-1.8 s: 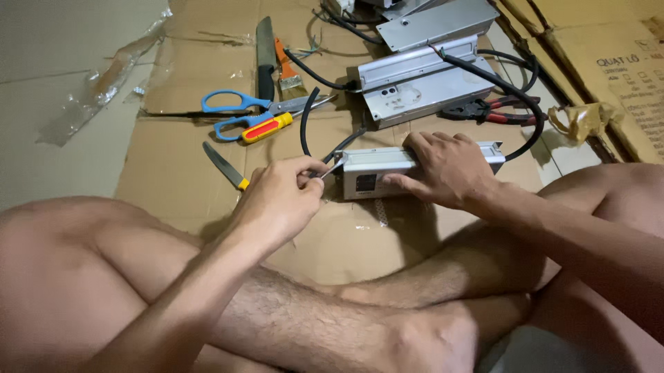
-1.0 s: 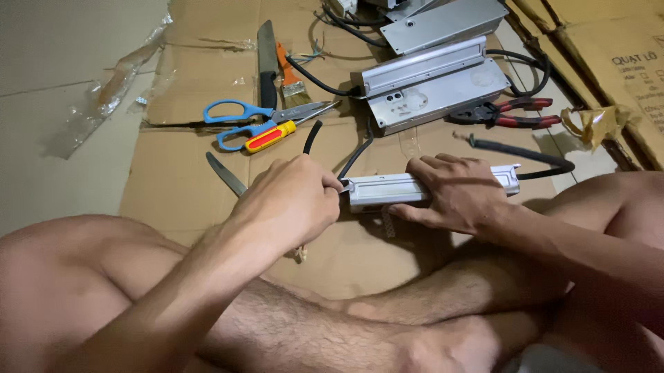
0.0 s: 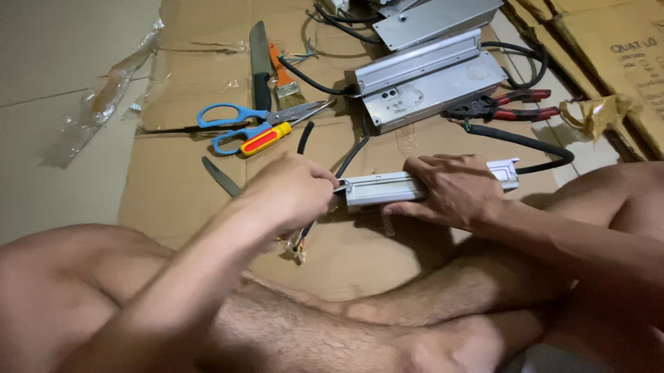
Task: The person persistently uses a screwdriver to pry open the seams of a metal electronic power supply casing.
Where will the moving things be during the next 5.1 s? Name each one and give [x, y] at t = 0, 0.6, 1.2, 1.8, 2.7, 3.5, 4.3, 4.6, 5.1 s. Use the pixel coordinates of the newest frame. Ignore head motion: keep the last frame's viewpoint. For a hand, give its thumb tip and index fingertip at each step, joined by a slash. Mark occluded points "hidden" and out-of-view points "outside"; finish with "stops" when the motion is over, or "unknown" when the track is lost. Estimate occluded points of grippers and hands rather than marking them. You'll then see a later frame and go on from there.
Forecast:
amber-handled flat screwdriver: [332, 191] hidden hidden hidden hidden [324, 210] [321, 181] [318, 177] [326, 165]
left hand: [320, 197]/[341, 199] [348, 230]/[349, 210] [352, 213]/[353, 194] [345, 204]/[347, 198] [341, 197]/[345, 204] [320, 190]/[327, 204] [325, 187]/[327, 199] [312, 185]/[326, 180] [312, 171]/[321, 195]
right hand: [392, 211]/[418, 181] [391, 208]/[413, 177] [393, 207]/[418, 178] [389, 206]/[413, 175] [386, 200]/[411, 171] [385, 194]/[413, 179] [397, 210]/[411, 179] [392, 199]/[413, 183] [409, 152]/[429, 185]

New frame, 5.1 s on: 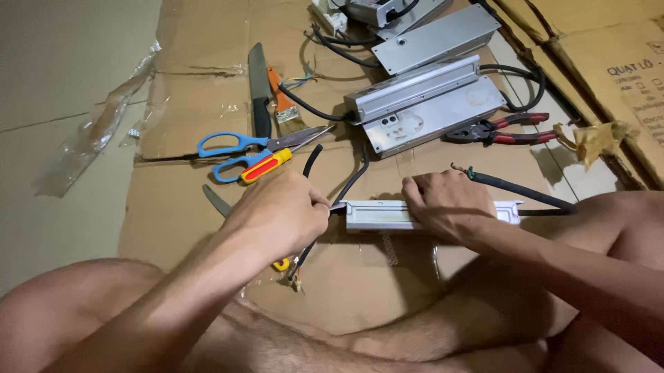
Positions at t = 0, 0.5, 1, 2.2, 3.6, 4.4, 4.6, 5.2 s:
amber-handled flat screwdriver: [327, 210] [331, 211] [326, 207] hidden [293, 264] [295, 273] [288, 267] [288, 236]
left hand: [314, 218]/[322, 240] [319, 215]/[326, 231] [313, 211]/[322, 212] [327, 229]/[327, 241] [307, 265]/[311, 273] [314, 272]/[312, 266] [306, 265]/[308, 269] [250, 163]/[253, 153]
right hand: [408, 184]/[429, 216] [411, 185]/[427, 218] [405, 188]/[421, 216] [404, 192]/[421, 217] [354, 207]/[364, 209] [365, 169]/[364, 185] [366, 173]/[367, 192] [364, 184]/[388, 214]

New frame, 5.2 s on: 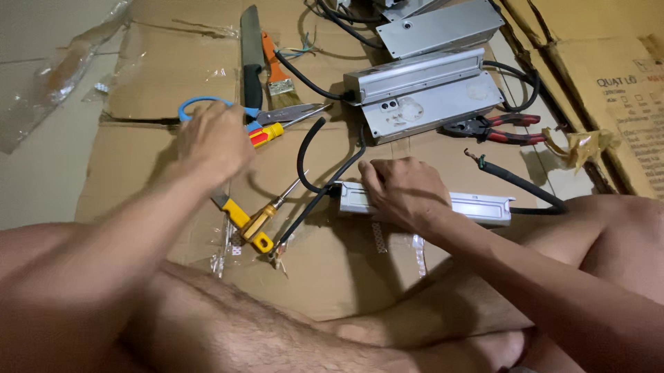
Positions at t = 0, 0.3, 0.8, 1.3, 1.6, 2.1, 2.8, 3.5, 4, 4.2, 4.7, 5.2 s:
silver metal power supply with black cables: [423, 205] [423, 204] [425, 205] [428, 211] [428, 211] [425, 210] [423, 210] [427, 208] [428, 210] [428, 215] [428, 204] [404, 196]
amber-handled flat screwdriver: [271, 209] [271, 209] [271, 209] [271, 209] [271, 209] [271, 209] [271, 209] [271, 209] [271, 209] [271, 209] [271, 198] [325, 212]
blue-handled scissors: [255, 117] [263, 120] [232, 146] [310, 251] [319, 272] [314, 262] [299, 266] [236, 177] [241, 165] [239, 171] [226, 195] [226, 195]
yellow and red screwdriver: [270, 133] [274, 151] [272, 155] [272, 155] [272, 155] [272, 155] [272, 155] [272, 155] [275, 158] [275, 163] stops
left hand: [238, 133]/[241, 122] [253, 130]/[240, 105] [248, 161]/[220, 148] [307, 239]/[304, 275] [321, 261]/[310, 280] [314, 249]/[310, 270] [298, 250]/[297, 268] [236, 165]/[237, 186] [237, 159]/[232, 164] [264, 156]/[262, 158] [282, 196]/[285, 204] [367, 222]/[339, 216]
right hand: [361, 166]/[382, 199] [365, 168]/[381, 196] [367, 170]/[381, 194] [333, 198]/[317, 232] [344, 213]/[345, 235] [370, 165]/[388, 189] [373, 168]/[388, 193] [343, 192]/[375, 193] [339, 183]/[356, 196] [343, 192]/[359, 196] [379, 224]/[382, 190] [379, 236]/[359, 213]

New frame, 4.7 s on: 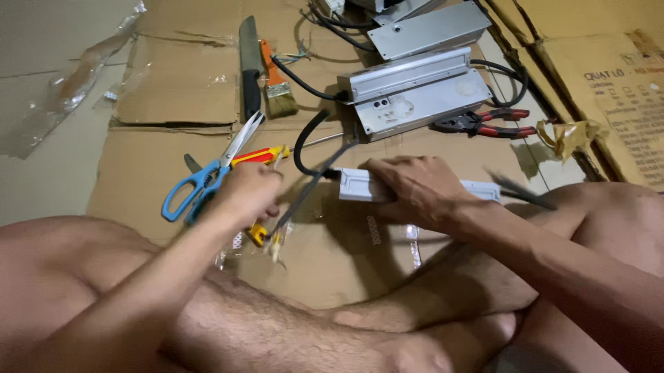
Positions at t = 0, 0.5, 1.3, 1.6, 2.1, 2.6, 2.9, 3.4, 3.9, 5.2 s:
silver metal power supply with black cables: [417, 191] [395, 184] [390, 194] [393, 181] [396, 183] [397, 186] [398, 189] stops
amber-handled flat screwdriver: [268, 186] [317, 198] [281, 161] [295, 189] [294, 188] [306, 195] [298, 186] [318, 196] [315, 210] [323, 210]
left hand: [280, 188]/[283, 196] [359, 210]/[333, 206] [298, 172]/[299, 167] [314, 193]/[310, 189] [316, 181]/[315, 181] [301, 197]/[314, 196] [300, 176]/[305, 190] [320, 190]/[290, 192] [321, 207]/[298, 222] [322, 200]/[314, 227]
right hand: [372, 212]/[374, 180] [373, 225]/[353, 203] [383, 247]/[341, 189] [368, 221]/[357, 177] [366, 199]/[370, 175] [369, 187]/[369, 181] [365, 191]/[372, 185] [363, 182]/[370, 185] [359, 191]/[370, 187] [363, 160]/[389, 136]

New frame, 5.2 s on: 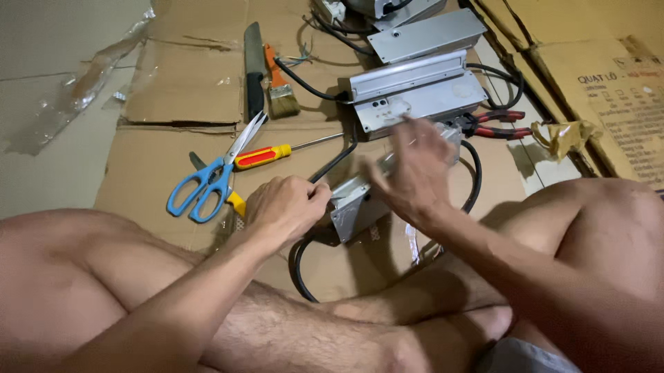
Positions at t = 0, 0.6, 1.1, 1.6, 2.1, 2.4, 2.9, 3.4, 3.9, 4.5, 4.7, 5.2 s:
silver metal power supply with black cables: [394, 184] [400, 181] [403, 172] [391, 122] [407, 175] [406, 197] [411, 191] [393, 207] [380, 206] [375, 211] stops
amber-handled flat screwdriver: [324, 199] [332, 205] [337, 200] [363, 211] [290, 185] [309, 167] [339, 172] [330, 226] [321, 216] [416, 151] [432, 151] hidden
left hand: [323, 194]/[315, 221] [331, 197]/[320, 228] [337, 188]/[318, 221] [361, 215]/[366, 237] [319, 175]/[299, 179] [333, 182]/[313, 161] [349, 198]/[350, 170] [354, 247]/[335, 223] [349, 230]/[325, 209] [412, 158]/[417, 178] [426, 156]/[435, 171] [432, 154]/[436, 176]
right hand: [363, 156]/[388, 134] [366, 164]/[391, 185] [384, 163]/[397, 166] [380, 130]/[406, 84] [405, 183]/[361, 153] [408, 201]/[362, 196] [434, 161]/[444, 164] [416, 193]/[427, 221] [418, 162]/[436, 176] [425, 158]/[432, 177] [424, 167]/[430, 180] [420, 171]/[432, 179]

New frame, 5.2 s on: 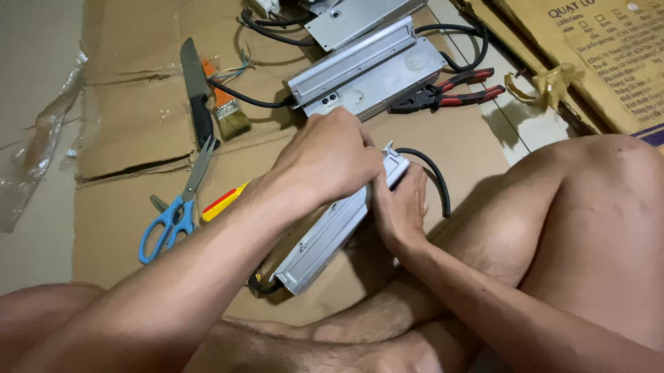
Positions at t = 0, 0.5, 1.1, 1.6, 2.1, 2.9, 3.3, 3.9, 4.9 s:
amber-handled flat screwdriver: hidden hidden [363, 167] [365, 172] [362, 167] [364, 171] [370, 168] [378, 163] [370, 152]
left hand: [364, 164]/[378, 185] [366, 167]/[380, 188] [354, 171]/[373, 179] [356, 176]/[355, 202] [352, 174]/[349, 196] [353, 174]/[351, 196] [369, 160]/[369, 178] [372, 182]/[360, 173] [362, 151]/[373, 157]
right hand: [379, 168]/[398, 170] [374, 178]/[398, 172] [368, 164]/[395, 161] [384, 175]/[398, 167] [382, 218]/[388, 157] [368, 203]/[383, 155] [369, 203]/[386, 151] [367, 190]/[395, 140] [364, 197]/[403, 145]

